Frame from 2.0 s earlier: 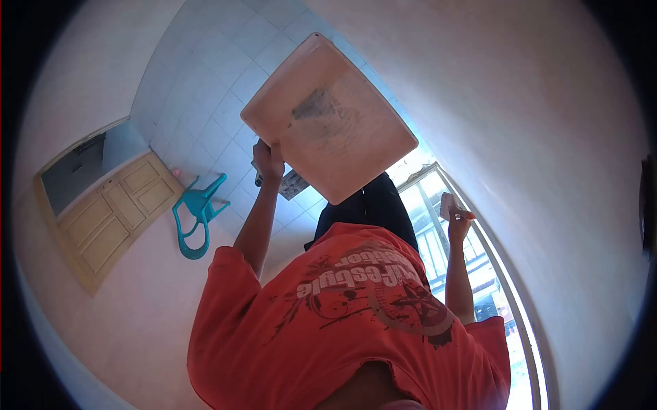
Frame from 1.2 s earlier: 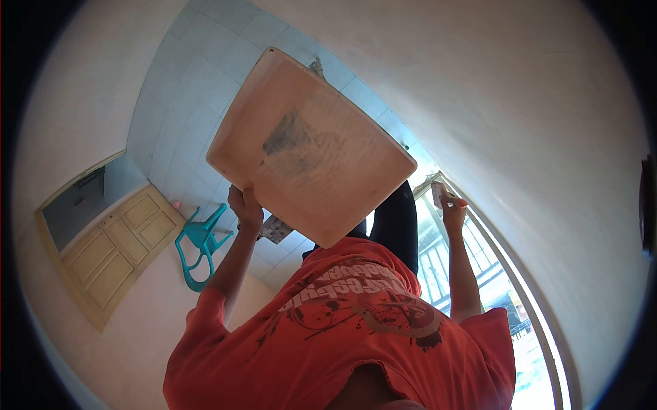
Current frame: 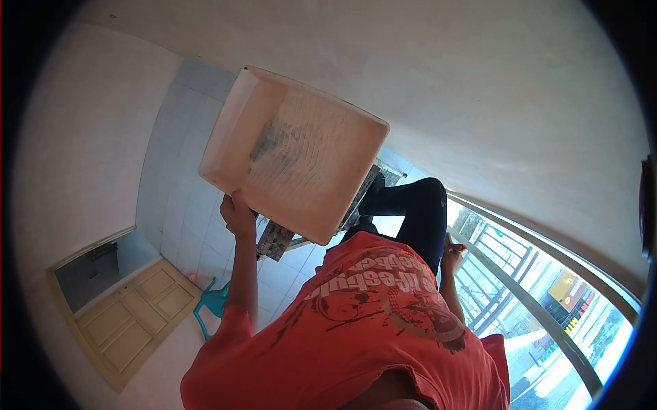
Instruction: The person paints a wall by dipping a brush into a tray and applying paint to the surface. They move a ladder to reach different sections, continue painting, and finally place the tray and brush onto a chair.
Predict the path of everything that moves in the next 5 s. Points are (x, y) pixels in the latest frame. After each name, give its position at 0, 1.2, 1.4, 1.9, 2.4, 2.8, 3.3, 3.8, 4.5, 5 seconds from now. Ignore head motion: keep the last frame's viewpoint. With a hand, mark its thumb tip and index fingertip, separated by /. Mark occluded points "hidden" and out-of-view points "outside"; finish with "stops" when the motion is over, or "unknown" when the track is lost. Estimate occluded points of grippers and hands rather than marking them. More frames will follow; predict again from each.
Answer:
peach plastic paint tray: (294, 155) (290, 151) (290, 150) (288, 152) (283, 154) (278, 160) (280, 158) (279, 158) (283, 155) (284, 153)
wide paintbrush with orange-tipped handle: (453, 246) (444, 236) (445, 229) (430, 132) (324, 104) (248, 156) (238, 145) (240, 144) (226, 73) (290, 145)
right hand: (446, 241)/(450, 245) (440, 233)/(442, 239) (444, 223)/(441, 233) (428, 137)/(427, 131) (328, 104)/(318, 94) (253, 151)/(231, 157) (246, 143)/(223, 144) (249, 142)/(224, 144) (236, 67)/(224, 74) (302, 159)/(299, 141)

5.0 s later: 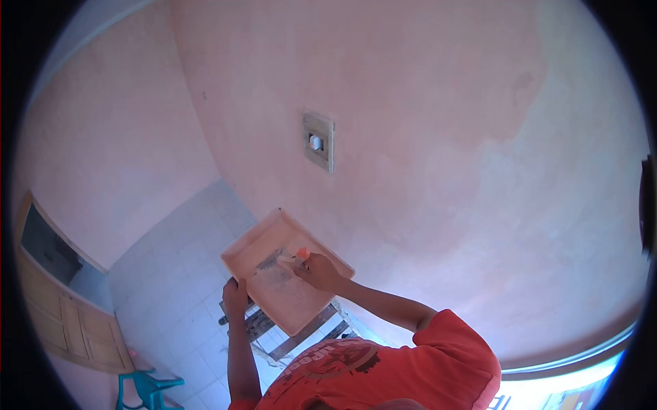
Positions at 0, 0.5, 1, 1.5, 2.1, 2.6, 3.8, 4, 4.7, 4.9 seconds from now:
wide paintbrush with orange-tipped handle: (294, 261) (293, 268) (303, 269) (436, 212) (500, 105) (488, 102) (506, 129) (501, 136) (461, 153) (418, 233)
right hand: (298, 272)/(299, 262) (295, 281)/(297, 271) (301, 283)/(309, 278) (434, 217)/(428, 210) (501, 99)/(507, 101) (469, 111)/(479, 107) (503, 132)/(500, 107) (513, 141)/(503, 122) (471, 163)/(462, 146) (427, 236)/(422, 228)

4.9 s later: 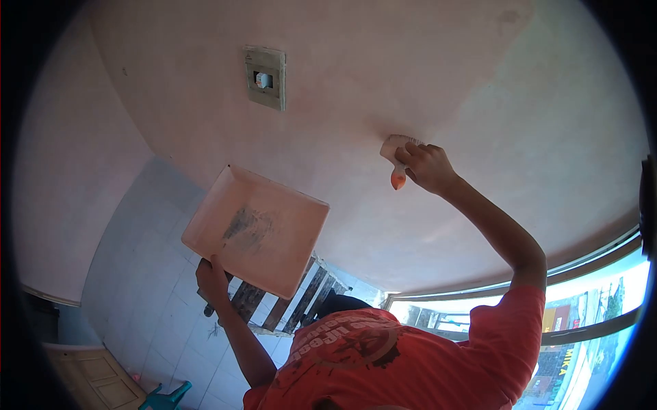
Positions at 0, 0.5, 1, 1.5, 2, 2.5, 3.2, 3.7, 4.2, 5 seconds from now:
wide paintbrush with orange-tipped handle: (399, 159) (399, 109) (432, 62) (394, 101) (357, 133) (355, 125) (345, 107) (326, 116) (333, 113) (348, 134)
right hand: (408, 161)/(404, 153) (406, 113)/(408, 109) (440, 62)/(436, 52) (398, 109)/(400, 99) (362, 139)/(362, 131) (365, 127)/(359, 123) (342, 118)/(347, 111) (330, 123)/(331, 117) (338, 117)/(337, 113) (350, 138)/(351, 132)

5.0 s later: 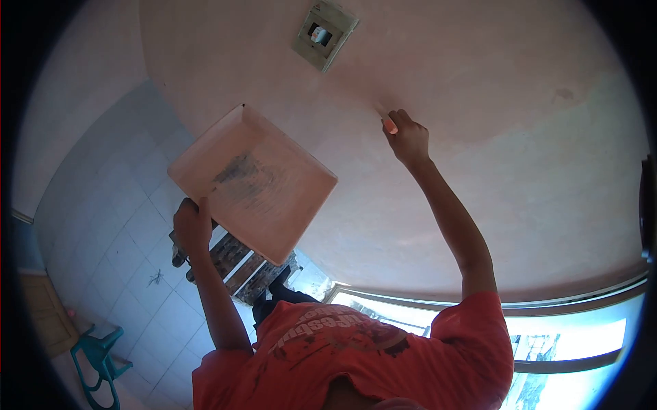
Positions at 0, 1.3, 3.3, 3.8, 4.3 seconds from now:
wide paintbrush with orange-tipped handle: (387, 120) (453, 149) hidden hidden hidden
right hand: (387, 124)/(391, 120) (458, 161)/(461, 155) unknown

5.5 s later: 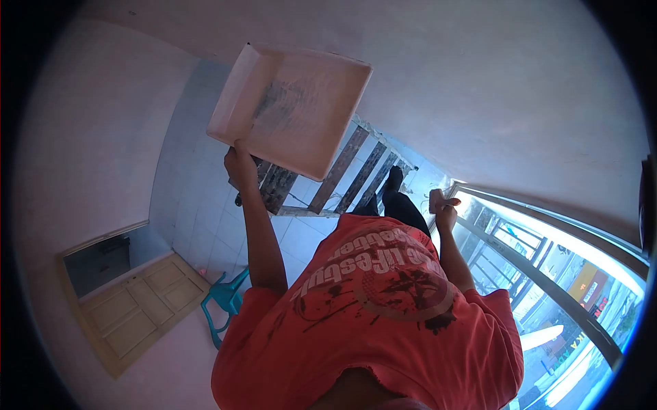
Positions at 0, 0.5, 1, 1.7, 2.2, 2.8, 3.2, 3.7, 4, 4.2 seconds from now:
peach plastic paint tray: (291, 111) (292, 109) (290, 108) (288, 104) (281, 105) (279, 112) stops
wide paintbrush with orange-tipped handle: (441, 202) (456, 224) (450, 197) (413, 62) (353, 6) (339, 40) (324, 49) (308, 37) (307, 23) (307, 34)
right hand: (437, 203)/(442, 206) (451, 223)/(455, 230) (443, 198)/(449, 203) (412, 69)/(410, 68) (353, 11)/(350, 11) (338, 45)/(332, 37) (317, 57)/(314, 51) (303, 43)/(310, 43) (300, 30)/(308, 36) (312, 37)/(318, 44)

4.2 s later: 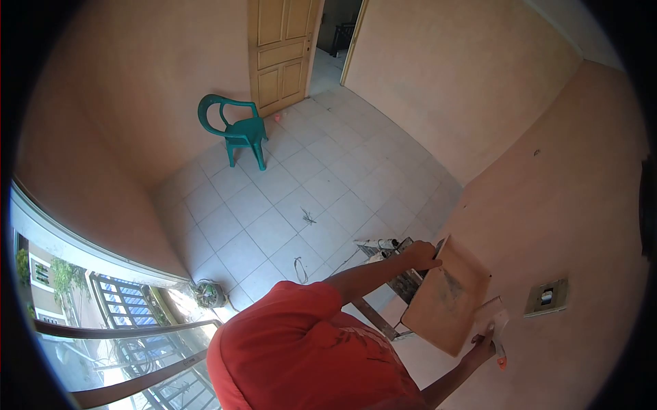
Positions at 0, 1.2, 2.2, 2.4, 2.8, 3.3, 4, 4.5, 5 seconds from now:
wide paintbrush with orange-tipped handle: (494, 327) (465, 336) (495, 326) (488, 324) (482, 319) (496, 314) (485, 313) (472, 326) (467, 336)
right hand: (492, 330)/(486, 331) (469, 339)/(465, 335) (497, 329)/(494, 322) (500, 333)/(494, 322) (492, 324)/(485, 319) (498, 311)/(495, 310) (492, 310)/(485, 313) (477, 326)/(473, 324) (473, 336)/(468, 335)

